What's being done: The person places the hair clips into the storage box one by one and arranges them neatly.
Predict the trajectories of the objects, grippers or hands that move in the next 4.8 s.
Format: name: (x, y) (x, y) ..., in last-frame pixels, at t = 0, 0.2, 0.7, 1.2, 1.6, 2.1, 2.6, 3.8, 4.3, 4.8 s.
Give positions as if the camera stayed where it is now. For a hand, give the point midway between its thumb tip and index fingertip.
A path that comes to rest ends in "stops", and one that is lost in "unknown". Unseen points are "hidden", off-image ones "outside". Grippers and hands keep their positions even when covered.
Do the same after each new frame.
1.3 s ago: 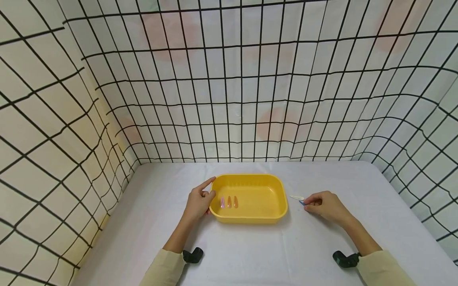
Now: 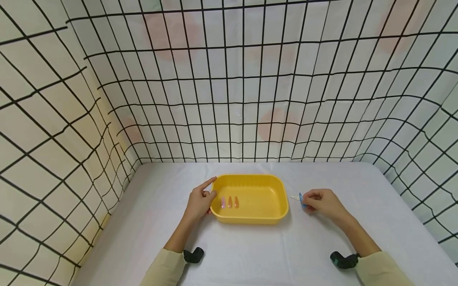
blue hair clip: (301, 199) (300, 198) (294, 194) (285, 191) (276, 189) (260, 191) (251, 194) (243, 201) stops
right hand: (304, 200) (303, 198) (297, 192) (288, 190) (280, 189) (264, 191) (255, 194) (247, 201) stops

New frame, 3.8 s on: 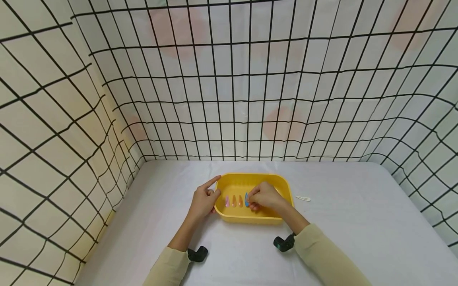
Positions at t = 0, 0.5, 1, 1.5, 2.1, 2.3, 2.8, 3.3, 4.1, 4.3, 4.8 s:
right hand: (251, 200) (252, 201) (251, 202) (252, 196) (269, 186) (279, 185) (298, 185) (309, 189) (306, 197) stops

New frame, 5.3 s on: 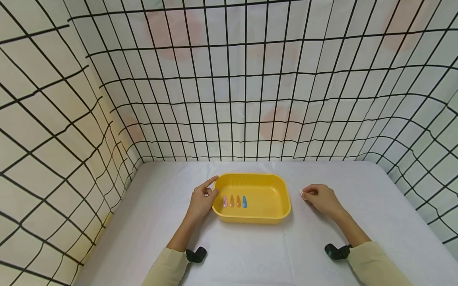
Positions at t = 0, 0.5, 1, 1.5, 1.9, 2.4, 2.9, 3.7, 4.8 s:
white hair clip: (302, 194) (302, 193) (300, 190) (293, 188) (285, 187) (272, 187) (257, 191) (251, 199) (252, 202)
right hand: (304, 194) (304, 194) (302, 189) (296, 186) (288, 186) (276, 188) (262, 191) (255, 199) (255, 199)

